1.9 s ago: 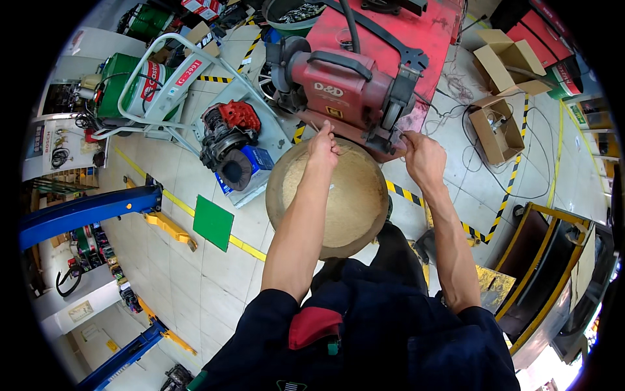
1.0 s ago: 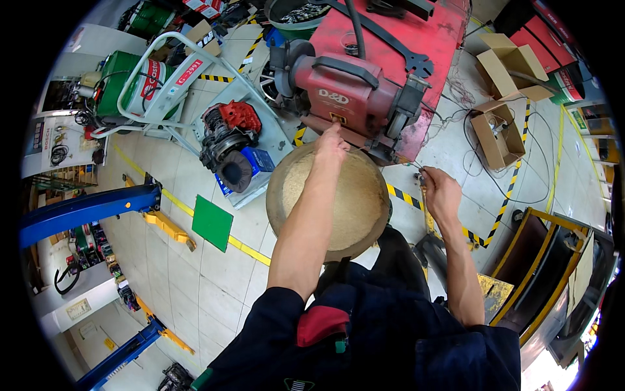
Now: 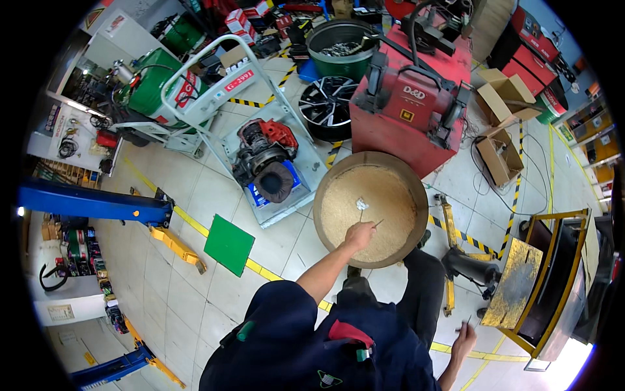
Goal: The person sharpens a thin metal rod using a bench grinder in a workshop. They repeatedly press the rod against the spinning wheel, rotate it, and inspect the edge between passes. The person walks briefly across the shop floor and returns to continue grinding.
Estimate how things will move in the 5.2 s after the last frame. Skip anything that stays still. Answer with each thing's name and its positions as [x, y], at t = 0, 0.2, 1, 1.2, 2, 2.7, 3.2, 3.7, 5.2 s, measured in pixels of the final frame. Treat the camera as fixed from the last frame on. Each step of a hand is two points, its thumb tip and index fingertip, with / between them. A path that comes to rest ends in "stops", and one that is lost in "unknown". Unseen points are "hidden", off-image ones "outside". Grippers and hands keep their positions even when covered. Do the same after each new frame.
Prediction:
thin metal rod: [468, 322] [449, 351] outside outside outside hidden hidden hidden hidden
left hand: [370, 231]/[369, 232] [340, 230]/[339, 231] [380, 305]/[377, 300] [422, 348]/[417, 346] outside unknown
right hand: [465, 325]/[463, 325] [448, 352]/[445, 352] outside outside outside unknown

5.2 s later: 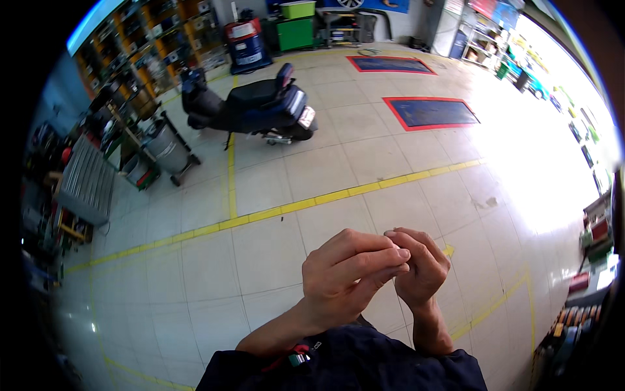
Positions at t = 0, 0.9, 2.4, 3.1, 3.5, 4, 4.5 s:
thin metal rod: hidden [83, 271] [42, 256] [39, 254] [40, 251] [38, 241] [39, 230]
left hand: [400, 270]/[399, 257] [78, 278]/[74, 275] [40, 256]/[40, 256] [38, 254]/[39, 253] [36, 254]/[37, 253] [38, 240]/[39, 240] [39, 230]/[39, 230]
right hand: [396, 241]/[395, 235] [92, 272]/[89, 271] [43, 257]/[42, 256] [40, 254]/[40, 255] [39, 252]/[40, 252] [38, 240]/[39, 242] [39, 231]/[40, 231]

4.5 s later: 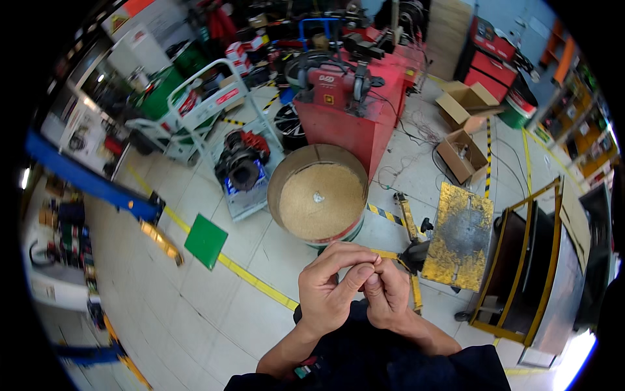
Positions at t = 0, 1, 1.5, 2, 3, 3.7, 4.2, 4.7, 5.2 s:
thin metal rod: [376, 271] [353, 118] [356, 115] stops
left hand: [369, 266]/[371, 257] [355, 111]/[358, 117] [354, 110]/[359, 114] [351, 112]/[356, 115] [350, 110]/[355, 113] [356, 107]/[358, 112] [359, 107]/[359, 113] [355, 107]/[356, 112] [354, 107]/[355, 113]
right hand: [364, 274]/[361, 269] [355, 116]/[350, 123] [356, 116]/[351, 119] stops

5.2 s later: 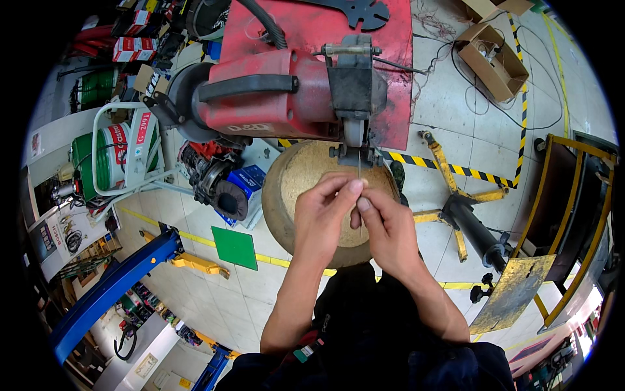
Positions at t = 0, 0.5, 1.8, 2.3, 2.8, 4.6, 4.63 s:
thin metal rod: [359, 182] [365, 230] [352, 189] [351, 187] [351, 186] stops
left hand: [360, 184]/[365, 186] [367, 212]/[372, 212] [356, 164]/[362, 171] [354, 163]/[360, 168] [353, 162]/[360, 167] [356, 163]/[366, 165] [356, 162]/[366, 165]
right hand: [362, 204]/[354, 203] [366, 236]/[358, 231] [355, 188]/[346, 187] [352, 187]/[346, 182] [352, 187]/[348, 180] [353, 188]/[353, 174] [353, 188]/[352, 174]

